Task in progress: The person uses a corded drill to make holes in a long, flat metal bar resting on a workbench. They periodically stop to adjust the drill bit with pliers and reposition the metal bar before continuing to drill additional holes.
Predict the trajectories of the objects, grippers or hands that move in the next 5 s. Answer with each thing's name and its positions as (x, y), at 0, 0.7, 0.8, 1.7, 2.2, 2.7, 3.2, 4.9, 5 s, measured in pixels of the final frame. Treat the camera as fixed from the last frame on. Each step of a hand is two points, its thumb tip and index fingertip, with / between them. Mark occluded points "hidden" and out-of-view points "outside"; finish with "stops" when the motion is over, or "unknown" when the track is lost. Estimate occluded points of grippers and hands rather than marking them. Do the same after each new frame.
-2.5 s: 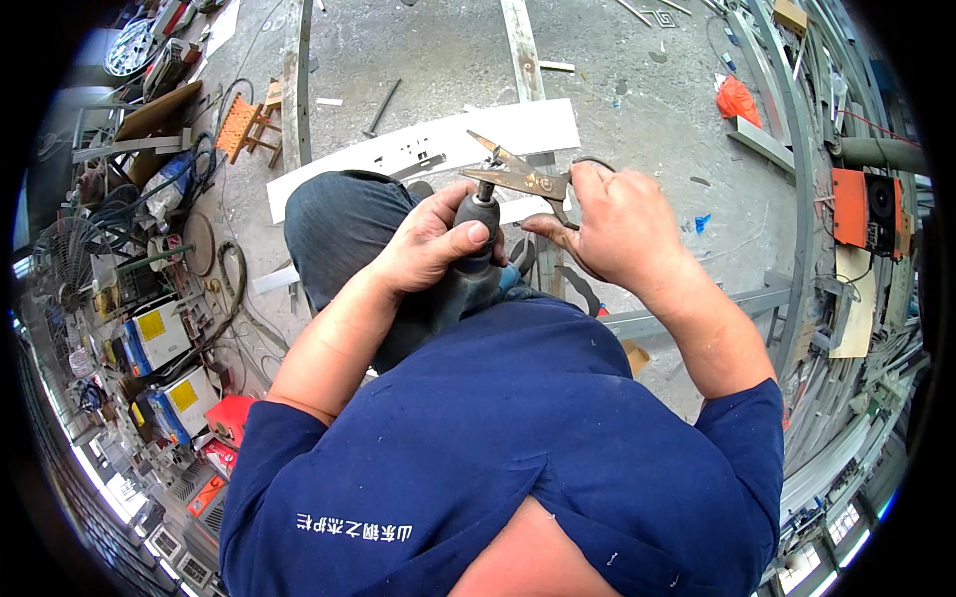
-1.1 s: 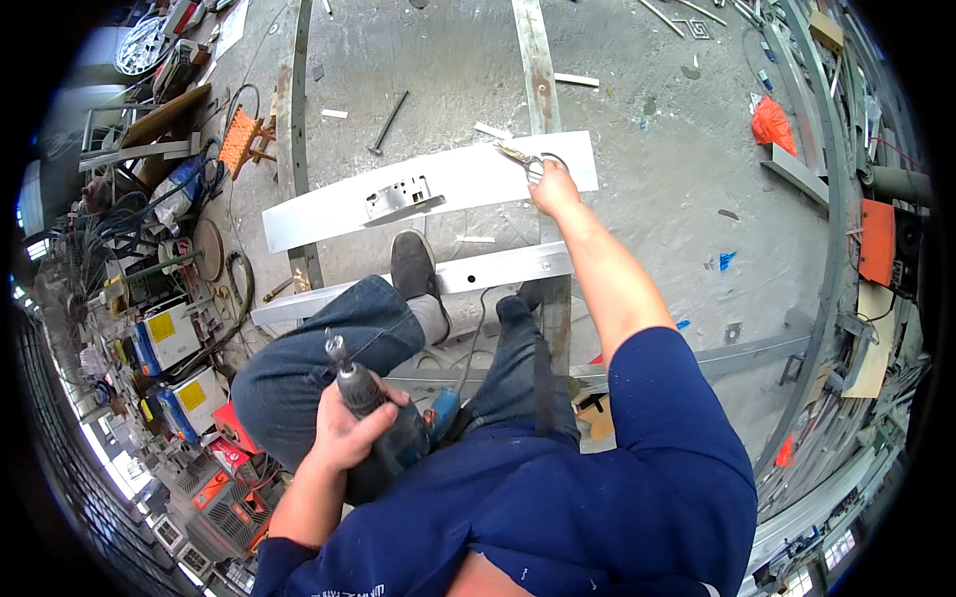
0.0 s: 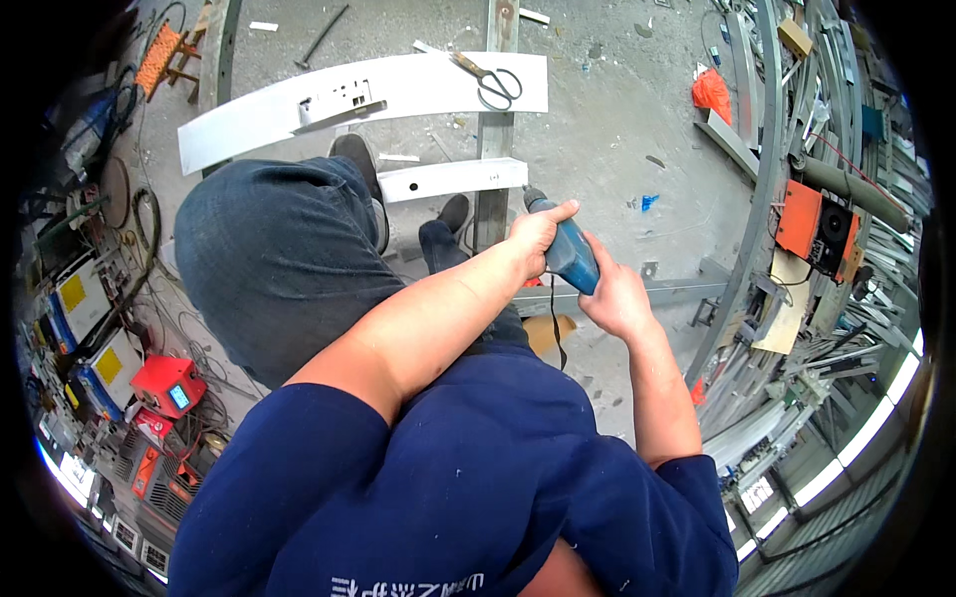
blue corded drill: (565, 246) (553, 240) (553, 241) (548, 210) (543, 205) (541, 204) (540, 203) (542, 193) (543, 193)
left hand: (572, 202)/(567, 218) (553, 210)/(551, 223) (551, 209)/(550, 222) (541, 175)/(545, 190) (532, 174)/(540, 186) (528, 171)/(539, 185) (528, 172)/(540, 185) (525, 166)/(544, 176) (525, 165)/(544, 175)
right hand: (590, 295)/(590, 233) (579, 276)/(564, 217) (580, 277)/(564, 219) (565, 244)/(558, 183) (579, 226)/(557, 183) (579, 219)/(553, 180) (578, 216)/(553, 180) (583, 202)/(549, 168) (582, 201)/(549, 167)

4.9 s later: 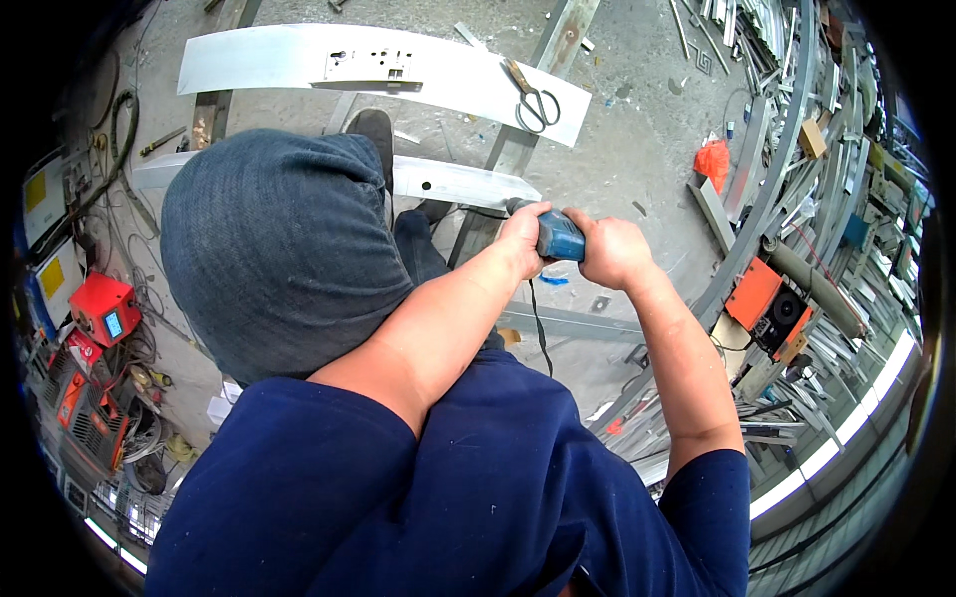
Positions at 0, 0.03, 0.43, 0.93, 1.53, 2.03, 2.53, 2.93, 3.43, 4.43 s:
blue corded drill: (554, 233) (555, 233) (555, 235) (540, 253) (545, 253) (550, 249) (549, 235) (559, 261) (574, 276) (561, 283)
left hand: (545, 201)/(557, 214) (545, 200)/(557, 213) (544, 203)/(555, 216) (541, 216)/(550, 232) (540, 217)/(552, 229) (543, 211)/(556, 223) (540, 200)/(552, 212) (557, 224)/(561, 240) (590, 284)/(563, 261) (60, 419)/(38, 354)
right hand: (592, 257)/(570, 214) (592, 256)/(571, 213) (591, 258)/(571, 217) (576, 283)/(559, 234) (583, 276)/(560, 231) (588, 270)/(565, 226) (581, 255)/(559, 216) (592, 300)/(577, 242) (572, 333)/(590, 288) (575, 282)/(554, 270)

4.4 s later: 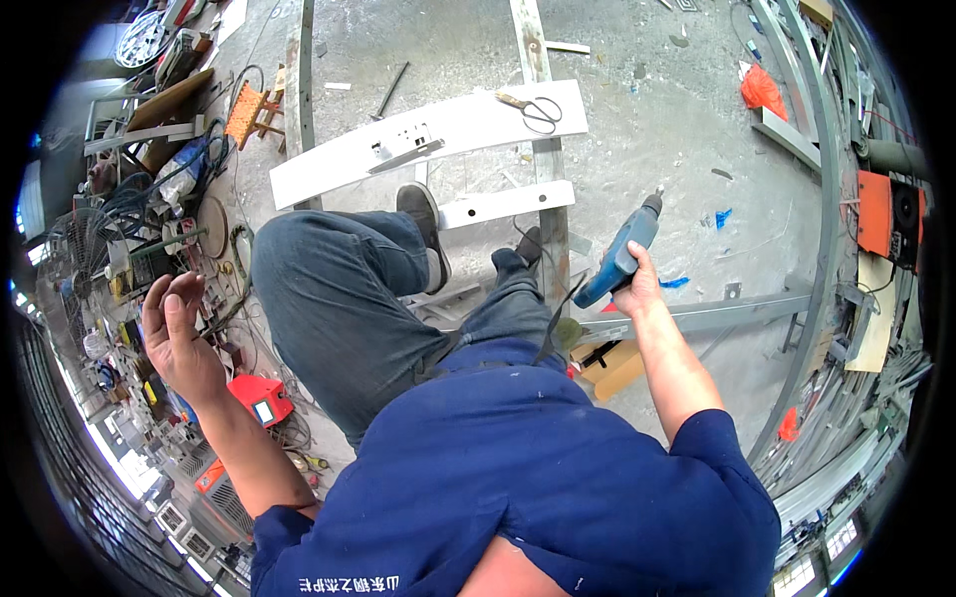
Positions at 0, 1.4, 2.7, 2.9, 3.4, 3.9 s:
blue corded drill: (624, 251) (636, 297) (578, 249) (573, 247) (558, 214) (515, 232)
long metal bar with drilled holes: (453, 213) (421, 216) (416, 226) (400, 219) stops
left hand: (171, 294)/(171, 271) (367, 210)/(366, 239) (417, 258)/(423, 264) (407, 283)/(406, 292) (388, 400)/(382, 407) (439, 218)/(441, 215)
right hand: (632, 242)/(617, 244) (642, 301)/(627, 299) (564, 275)/(582, 271) (558, 276)/(576, 267) (556, 231)/(563, 230) (527, 271)/(524, 225)

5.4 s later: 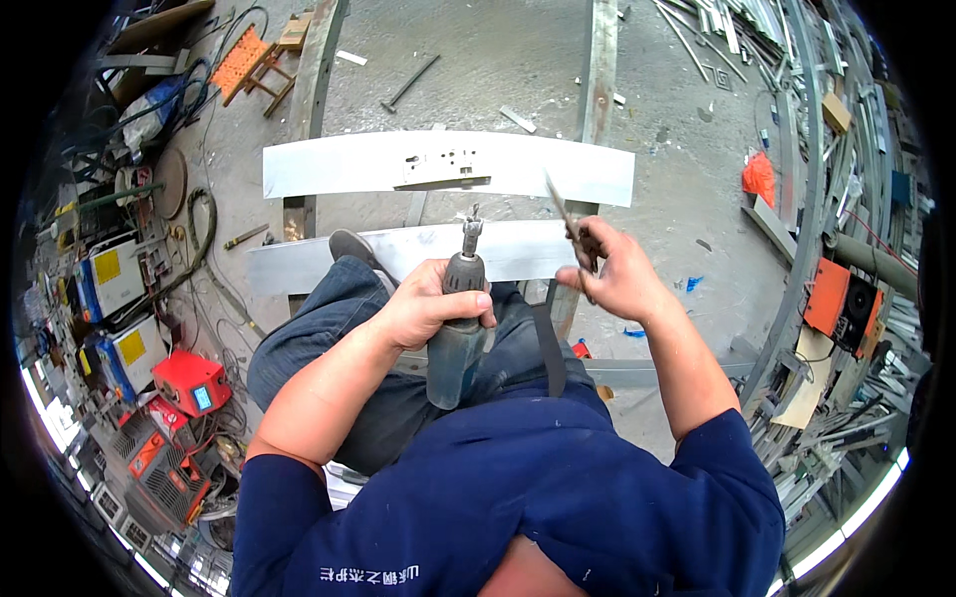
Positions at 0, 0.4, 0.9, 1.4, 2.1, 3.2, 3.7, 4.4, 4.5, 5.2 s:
blue corded drill: (459, 328) (465, 356) (470, 368) (486, 363) (496, 368) stops
large metal scissors: (575, 239) (555, 275) (562, 300) (587, 305) (606, 324) (610, 330) stops
left hand: (486, 304)/(486, 308) (507, 333)/(504, 333) (516, 345)/(516, 340) (531, 344)/(523, 343) (536, 351)/(530, 351) (539, 341)/(539, 346) (546, 340)/(547, 338) (546, 335)/(544, 340) stops
right hand: (557, 283)/(577, 245) (543, 329)/(579, 248) (544, 342)/(588, 275) (565, 334)/(606, 309) (571, 359)/(611, 310) (574, 366)/(608, 330) (568, 368)/(614, 322) (570, 368)/(612, 332) (569, 365)/(615, 328) (577, 353)/(612, 348)

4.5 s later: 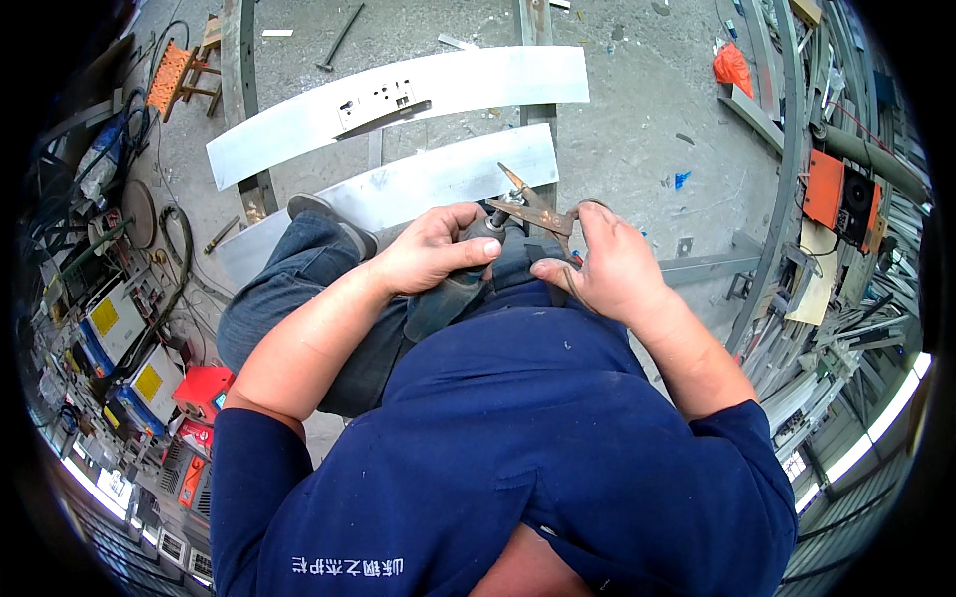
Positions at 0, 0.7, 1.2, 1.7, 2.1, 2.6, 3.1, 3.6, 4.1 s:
left hand: (498, 242)/(501, 246) (492, 238)/(499, 250) (497, 246)/(503, 238) (495, 241)/(502, 249) (487, 230)/(499, 243) (499, 244)/(504, 226) (485, 226)/(496, 245) (499, 237)/(493, 239) (486, 230)/(497, 244)
right hand: (534, 272)/(581, 221) (540, 256)/(585, 246) (536, 275)/(582, 217) (537, 264)/(587, 227) (544, 276)/(584, 250) (537, 265)/(588, 211) (536, 259)/(584, 242) (535, 259)/(585, 216) (540, 267)/(580, 248)

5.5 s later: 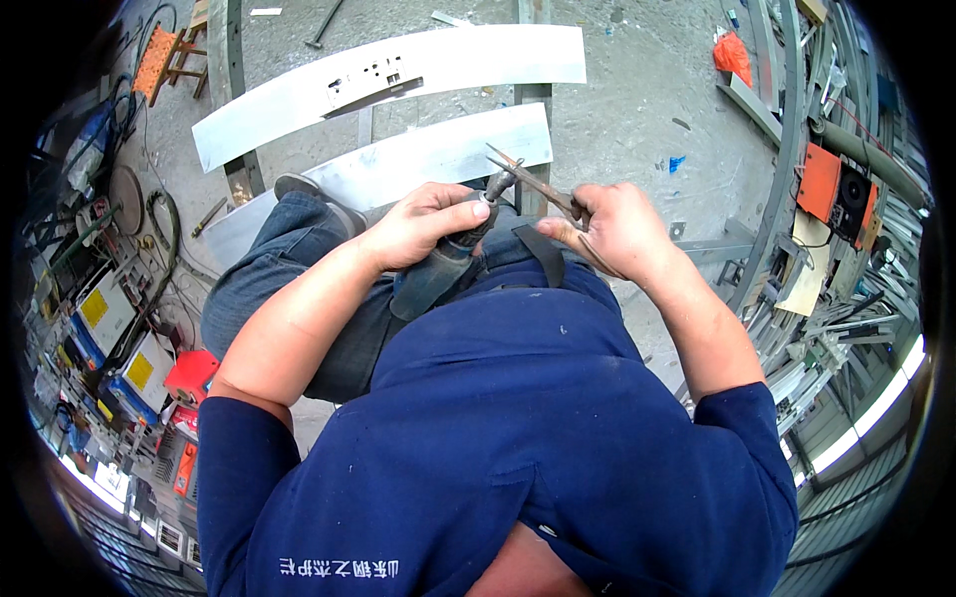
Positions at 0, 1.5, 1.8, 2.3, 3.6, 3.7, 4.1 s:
blue corded drill: (442, 264) (445, 264) (445, 267) (444, 268) (435, 249) (424, 250) (419, 238)
large metal scissors: (560, 203) (576, 203) (556, 194) (555, 191) (595, 155) (575, 130) (491, 52)
left hand: (488, 210)/(488, 231) (495, 221)/(486, 232) (503, 221)/(494, 217) (504, 225)/(490, 224) (469, 189)/(459, 217) (456, 189)/(452, 215) (443, 222)/(438, 234)
right hand: (536, 235)/(586, 224) (552, 246)/(591, 222) (539, 248)/(588, 197) (544, 236)/(594, 194) (570, 163)/(610, 170) (547, 131)/(580, 143) (500, 64)/(508, 64)

